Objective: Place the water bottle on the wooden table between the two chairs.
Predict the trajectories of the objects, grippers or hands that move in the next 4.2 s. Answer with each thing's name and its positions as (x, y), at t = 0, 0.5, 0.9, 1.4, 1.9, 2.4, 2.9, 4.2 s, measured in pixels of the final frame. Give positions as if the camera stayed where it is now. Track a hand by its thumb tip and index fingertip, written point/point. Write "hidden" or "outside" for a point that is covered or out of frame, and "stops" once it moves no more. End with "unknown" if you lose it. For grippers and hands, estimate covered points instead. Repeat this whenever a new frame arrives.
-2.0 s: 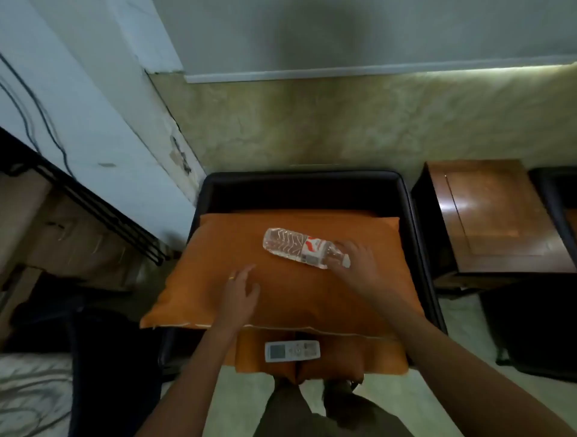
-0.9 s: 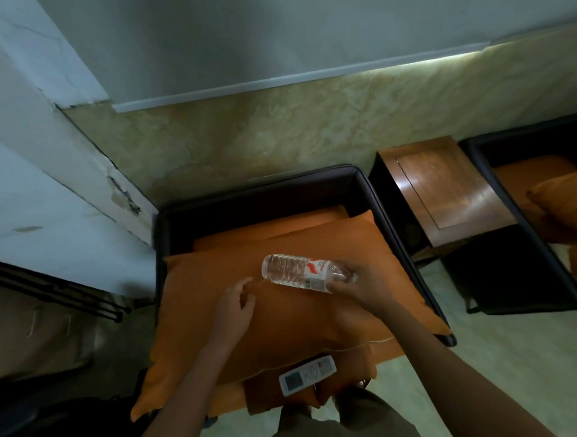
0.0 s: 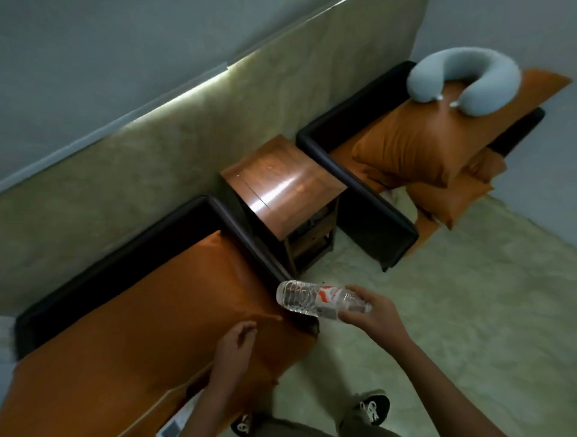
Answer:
clear plastic water bottle: (322, 301) (393, 248) (335, 165) (260, 117) (241, 131) (237, 144) (229, 145) (221, 139)
left hand: (253, 331)/(259, 326) (341, 264)/(329, 245) (327, 197)/(318, 183) (265, 149)/(256, 152) (250, 160)/(239, 158) (247, 166)/(235, 165) (239, 166)/(228, 165) (231, 163)/(220, 163)
right hand: (341, 318)/(345, 288) (409, 267)/(411, 245) (354, 176)/(355, 158) (272, 126)/(276, 101) (245, 138)/(240, 114) (252, 167)/(244, 157) (244, 168)/(239, 156) (235, 162)/(232, 152)

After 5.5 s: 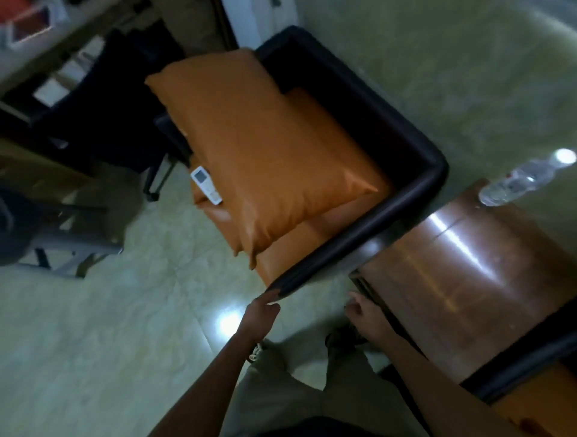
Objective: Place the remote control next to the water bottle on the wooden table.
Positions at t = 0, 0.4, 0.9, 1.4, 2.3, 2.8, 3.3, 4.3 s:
white remote control: (206, 185) (206, 185) (206, 185) (206, 185) (204, 181) (200, 188) (179, 224) (128, 432)
left hand: (275, 306)/(279, 293) (185, 351)/(191, 336) (112, 362)/(120, 350) (89, 282)/(91, 271) (115, 204)/(121, 196) (124, 201)/(129, 201) (112, 215)/(120, 218) (117, 303)/(126, 303)
right hand: (347, 309)/(345, 295) (272, 315)/(271, 308) (184, 298)/(189, 290) (172, 236)/(177, 229) (201, 191)/(213, 176) (190, 197)/(208, 185) (164, 238)/(187, 227) (104, 431)/outside

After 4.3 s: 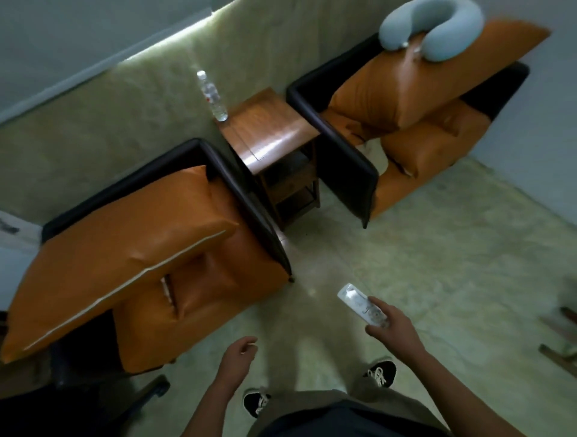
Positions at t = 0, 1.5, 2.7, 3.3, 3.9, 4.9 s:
white remote control: (363, 305) (321, 134) (252, 108) (250, 105) (245, 102) (242, 103)
left hand: (254, 349)/(257, 343) (288, 143)/(288, 142) (250, 111)/(236, 107) (253, 111)/(235, 113) (248, 110)/(232, 114) (246, 120)/(233, 117)
right hand: (368, 334)/(368, 302) (330, 141)/(326, 128) (260, 110)/(257, 101) (265, 106)/(262, 97) (258, 104)/(259, 92) (265, 110)/(264, 98)

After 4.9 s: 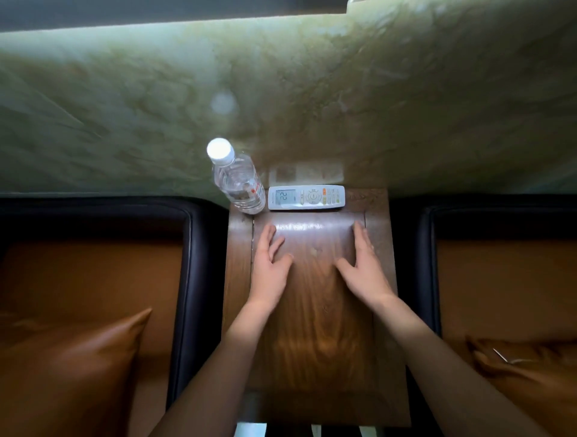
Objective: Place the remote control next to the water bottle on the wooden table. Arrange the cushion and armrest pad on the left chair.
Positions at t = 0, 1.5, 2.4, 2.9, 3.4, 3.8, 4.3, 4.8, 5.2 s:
large orange cushion: (63, 374) (63, 374) (63, 374) (63, 374) (63, 374) (66, 351) (72, 324) (86, 291) (87, 266)
left hand: (286, 258)/(267, 226) outside outside outside outside outside outside outside outside
right hand: (338, 258)/(357, 221) outside outside outside outside outside outside outside outside/(22, 247)

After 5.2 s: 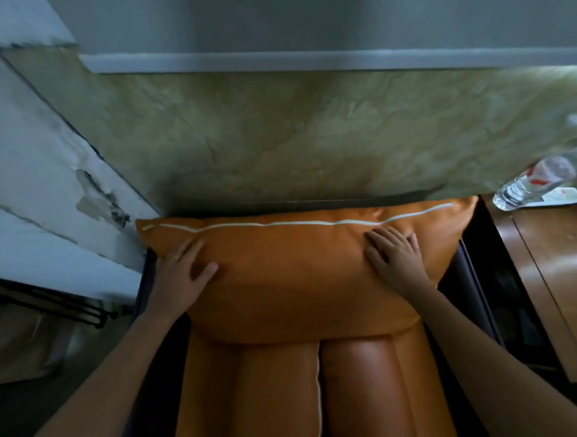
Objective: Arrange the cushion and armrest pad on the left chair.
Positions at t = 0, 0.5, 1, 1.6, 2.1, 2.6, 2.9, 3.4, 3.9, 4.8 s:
large orange cushion: (305, 275) (303, 270) (304, 262) (307, 271) (310, 270) (310, 270) (310, 265) (306, 256) stops
small orange armrest pad: (275, 392) (275, 392) (275, 392) (275, 392) (275, 392) (275, 392) (275, 392) (275, 392) outside outside
left hand: (215, 263)/(201, 242) (195, 238)/(176, 222) (192, 229)/(168, 204) (187, 255)/(165, 225) (228, 250)/(186, 227) (287, 252)/(271, 227) (287, 252)/(273, 228) (249, 396)/(218, 374) (243, 435)/(237, 413) outside
right hand: (370, 247)/(370, 234) (424, 228)/(442, 215) (451, 223)/(464, 202) (450, 245)/(459, 222) (423, 242)/(443, 225) (337, 238)/(344, 218) (336, 239)/(342, 220) (296, 391)/(308, 350) outside/(301, 393) outside

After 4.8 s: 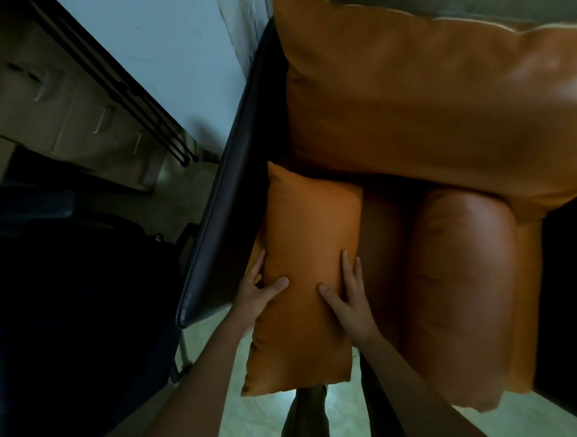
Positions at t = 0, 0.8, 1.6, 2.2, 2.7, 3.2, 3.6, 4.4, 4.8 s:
small orange armrest pad: (305, 279) (278, 233) (281, 214) (309, 208) stops
small orange armrest pad: (462, 293) (462, 293) (462, 293) (462, 293) (435, 297) (462, 312) (517, 314) (547, 333) (546, 329)
left hand: (296, 279)/(267, 243) (276, 266)/(239, 226) (273, 232)/(246, 204) (435, 271)/(426, 230) (499, 294)/(447, 220) (533, 324)/(501, 243) outside outside outside
right hand: (318, 284)/(348, 249) (293, 248)/(323, 217) (300, 218)/(319, 189) (485, 299)/(519, 272) (521, 339)/(509, 328) (575, 371)/outside (573, 380)/outside outside outside

